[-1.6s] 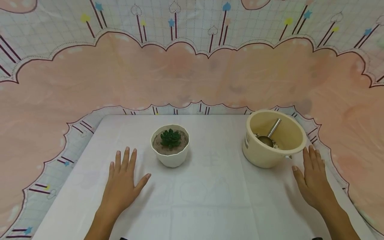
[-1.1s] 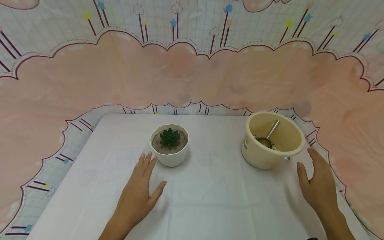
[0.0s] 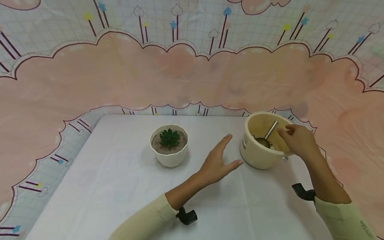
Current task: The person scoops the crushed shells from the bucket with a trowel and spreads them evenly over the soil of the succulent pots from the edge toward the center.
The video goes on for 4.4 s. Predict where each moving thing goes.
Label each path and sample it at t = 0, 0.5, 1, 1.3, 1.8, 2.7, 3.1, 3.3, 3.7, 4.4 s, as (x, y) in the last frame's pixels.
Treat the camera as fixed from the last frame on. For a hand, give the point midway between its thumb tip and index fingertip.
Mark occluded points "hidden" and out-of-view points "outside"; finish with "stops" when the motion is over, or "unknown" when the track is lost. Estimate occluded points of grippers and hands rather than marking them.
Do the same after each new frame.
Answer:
small metal trowel: (266, 139) (266, 139) (265, 138) (264, 138) (266, 135) (274, 132) stops
left hand: (233, 147) (244, 136) (251, 134) stops
right hand: (278, 128) (269, 128) (266, 128) (263, 124) (266, 120) (275, 123) stops

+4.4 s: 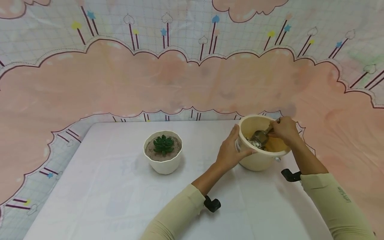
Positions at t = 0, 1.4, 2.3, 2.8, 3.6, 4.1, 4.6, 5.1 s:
small metal trowel: (264, 135) (255, 140) (255, 141) (256, 139) (263, 130) (269, 125) (275, 124) (276, 123)
right hand: (267, 125) (256, 128) (255, 131) (258, 129) (271, 122) (283, 122) (289, 123) (290, 123)

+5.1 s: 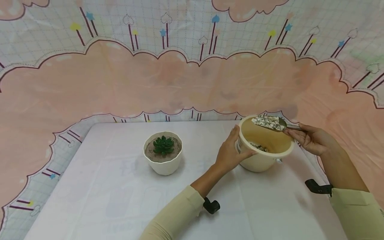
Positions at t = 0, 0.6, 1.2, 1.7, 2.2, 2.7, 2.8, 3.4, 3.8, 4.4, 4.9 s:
small metal trowel: (277, 124) (275, 122) (277, 122) (263, 120) (244, 118) (221, 121) (217, 122) (205, 125) (202, 128) (197, 135) (198, 138)
left hand: (242, 138) (242, 137) (243, 138) (226, 134) (204, 131) (179, 135) (175, 136) (157, 140) (150, 144) (149, 149) (149, 151)
right hand: (291, 125) (288, 123) (290, 123) (276, 119) (257, 116) (234, 118) (230, 118) (218, 121) (215, 123) (210, 129) (210, 132)

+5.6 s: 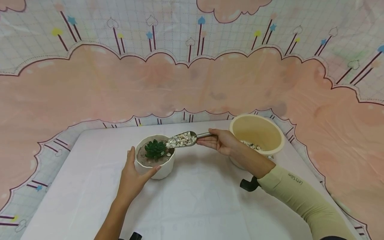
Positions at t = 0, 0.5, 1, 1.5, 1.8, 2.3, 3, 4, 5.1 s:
right hand: (202, 130) (202, 129) (202, 128) (201, 127) (200, 126) (200, 125) (200, 124) stops

